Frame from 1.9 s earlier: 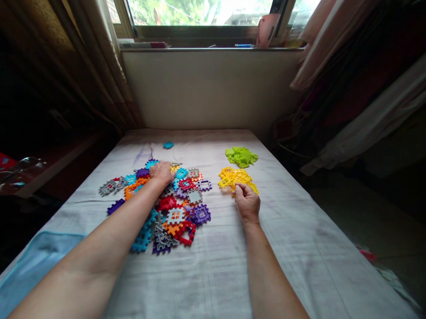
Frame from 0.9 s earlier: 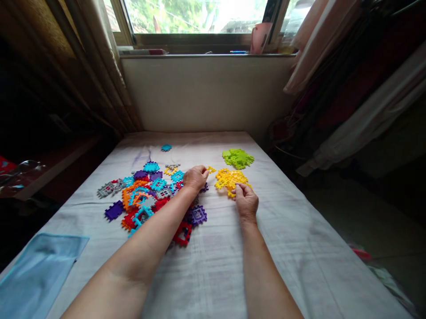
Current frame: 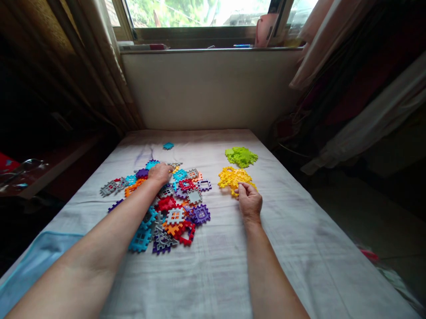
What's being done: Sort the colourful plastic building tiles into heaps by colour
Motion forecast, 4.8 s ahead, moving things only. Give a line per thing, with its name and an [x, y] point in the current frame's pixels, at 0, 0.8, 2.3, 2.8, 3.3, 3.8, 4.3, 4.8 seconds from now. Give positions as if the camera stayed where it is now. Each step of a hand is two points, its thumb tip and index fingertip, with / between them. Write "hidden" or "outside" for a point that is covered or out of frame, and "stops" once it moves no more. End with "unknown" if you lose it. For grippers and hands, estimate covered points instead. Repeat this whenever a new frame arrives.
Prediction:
yellow tile: [174, 169] [222, 176] hidden hidden hidden hidden hidden hidden
heap of yellow tiles: [235, 179] [235, 179] [217, 168] [203, 158] stops
left hand: [172, 174]/[174, 174] [223, 176]/[222, 175] [188, 195]/[191, 190] [187, 195]/[191, 191] [187, 196]/[191, 191] [187, 196]/[191, 191] [182, 188]/[187, 183] [122, 181]/[123, 180]
right hand: [240, 184]/[237, 184] [243, 184]/[239, 183] [209, 179]/[219, 166] [194, 163]/[201, 153] [197, 154]/[206, 147] [189, 168]/[191, 154] [191, 163]/[190, 157] [164, 155]/[166, 144]

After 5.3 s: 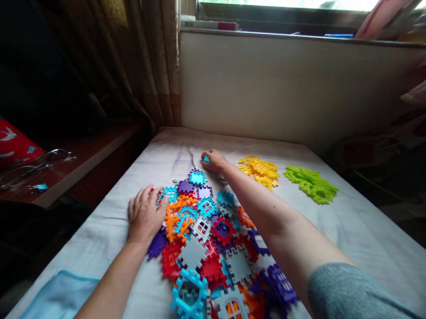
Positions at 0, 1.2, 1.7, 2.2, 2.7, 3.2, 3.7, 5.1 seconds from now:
heap of mixed-colour tiles: [210, 244] [226, 284] [222, 268] [220, 262] [218, 258] [213, 252] stops
purple triangle tile: hidden hidden hidden hidden [281, 296] [279, 297] [280, 306] [326, 271]
left hand: [164, 197]/[162, 190] outside/[190, 272] [216, 316]/[199, 274] outside/[234, 304] outside/[222, 302] outside/[210, 299] outside/[211, 291] outside/[210, 292]
right hand: [203, 162]/[202, 157] outside outside/[302, 318] outside/[299, 299] [297, 310]/[289, 303] [292, 310]/[286, 307] [291, 310]/[282, 304] [337, 286]/[321, 271]

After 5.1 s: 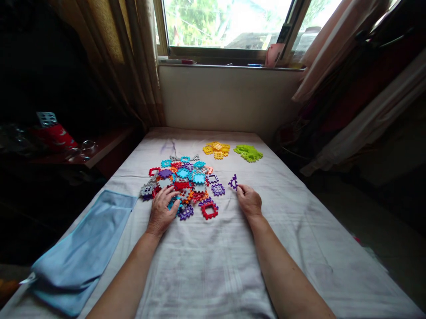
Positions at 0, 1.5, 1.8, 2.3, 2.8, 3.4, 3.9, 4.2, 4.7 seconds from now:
red square frame tile: [210, 210] [210, 210] [210, 210] [210, 210] [207, 214] [203, 218] stops
purple triangle tile: [205, 202] [205, 202] [205, 202] [205, 202] [205, 202] [205, 205] [209, 203] [208, 203] [249, 189]
left hand: [177, 201]/[178, 194] [177, 200]/[178, 195] [177, 200]/[179, 194] [177, 200]/[179, 194] [174, 198]/[175, 192] [170, 196]/[171, 190] [169, 195]/[170, 190] stops
right hand: [238, 188]/[236, 187] [241, 190]/[238, 188] [242, 190]/[239, 187] [238, 191]/[235, 187] [209, 212]/[208, 208] [209, 211]/[206, 203] [212, 208]/[212, 203] [213, 207]/[209, 201] [246, 190]/[249, 189]

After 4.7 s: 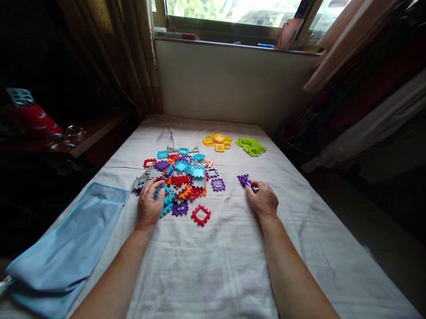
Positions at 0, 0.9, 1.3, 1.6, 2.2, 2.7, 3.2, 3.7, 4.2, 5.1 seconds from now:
purple cut-out square tile: [180, 208] [178, 209] [181, 207] [218, 183] [247, 182] [246, 182] [246, 182] [246, 182] hidden hidden
purple solid square tile: [161, 165] [161, 165] [161, 165] [161, 165] [161, 165] [161, 166] [175, 166] [210, 188] [244, 180] [241, 167]
left hand: [161, 189]/[163, 183] [160, 190]/[161, 182] [160, 190]/[161, 183] [160, 190]/[162, 184] [164, 192]/[165, 185] [161, 170]/[152, 162] [178, 172]/[174, 162] [208, 198]/[206, 178] [207, 210]/[209, 195] [194, 195]/[197, 189]
right hand: [247, 186]/[250, 184] [184, 213]/[184, 214] [188, 209]/[185, 211] [227, 181]/[224, 183] [258, 180]/[257, 180] [256, 181]/[254, 180] [255, 180]/[252, 177] [215, 189]/[213, 184] [250, 179]/[250, 176] [224, 177]/[227, 170]

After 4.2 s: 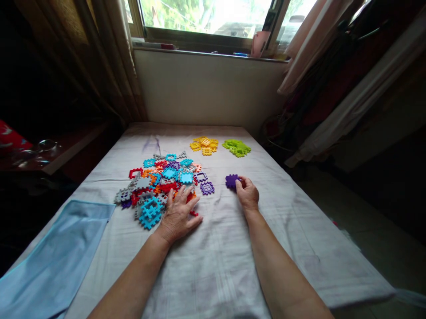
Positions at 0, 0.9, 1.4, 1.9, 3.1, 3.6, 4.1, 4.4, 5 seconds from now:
heap of mixed-colour tiles: [162, 184] [162, 184] [162, 184] [162, 184] [162, 184] [162, 184] [165, 185] [173, 187] [173, 184]
purple solid square tile: [232, 181] [228, 169] stops
purple window tile: [207, 188] [207, 188] [217, 181] [230, 179] stops
purple square frame tile: [201, 177] [201, 177] [201, 177] [201, 177] [243, 173] [242, 174] [241, 175] stops
left hand: [198, 215]/[199, 199] [184, 201]/[187, 195] [184, 202]/[187, 194] [184, 202]/[187, 194] [184, 202]/[187, 194] [182, 198]/[186, 190] [167, 192]/[159, 181] [185, 193]/[183, 182] [158, 200]/[156, 197]
right hand: [237, 180]/[237, 177] [213, 180]/[216, 173] [214, 186]/[216, 177] [226, 180]/[228, 174] [240, 172]/[240, 172] [241, 173]/[241, 172] [239, 174]/[238, 172] stops

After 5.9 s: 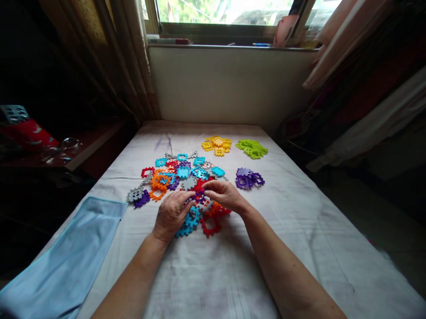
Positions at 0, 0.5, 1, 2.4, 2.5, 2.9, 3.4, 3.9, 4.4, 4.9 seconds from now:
red square frame tile: [211, 225] [212, 226] [195, 214] stops
purple openwork tile: [198, 197] [259, 175] hidden hidden hidden hidden hidden hidden hidden hidden
purple solid square tile: [142, 199] [142, 199] [142, 199] [141, 198] [141, 198] [139, 198] [142, 197] [187, 189] [230, 174] [256, 185]
left hand: [192, 201]/[195, 194] [212, 220]/[215, 204] [191, 205]/[190, 193] [144, 188]/[146, 186] [136, 189]/[138, 188] [144, 199]/[139, 199] [146, 197]/[144, 200] [185, 200]/[186, 198] [190, 202]/[192, 193] [175, 194]/[177, 191]
right hand: [203, 193]/[201, 190] [264, 171]/[264, 172] [232, 182]/[229, 184] [253, 175]/[258, 170] [255, 177]/[260, 172] [255, 177]/[259, 174] [248, 173]/[246, 171] [211, 182]/[209, 182] [235, 174]/[233, 173] unknown

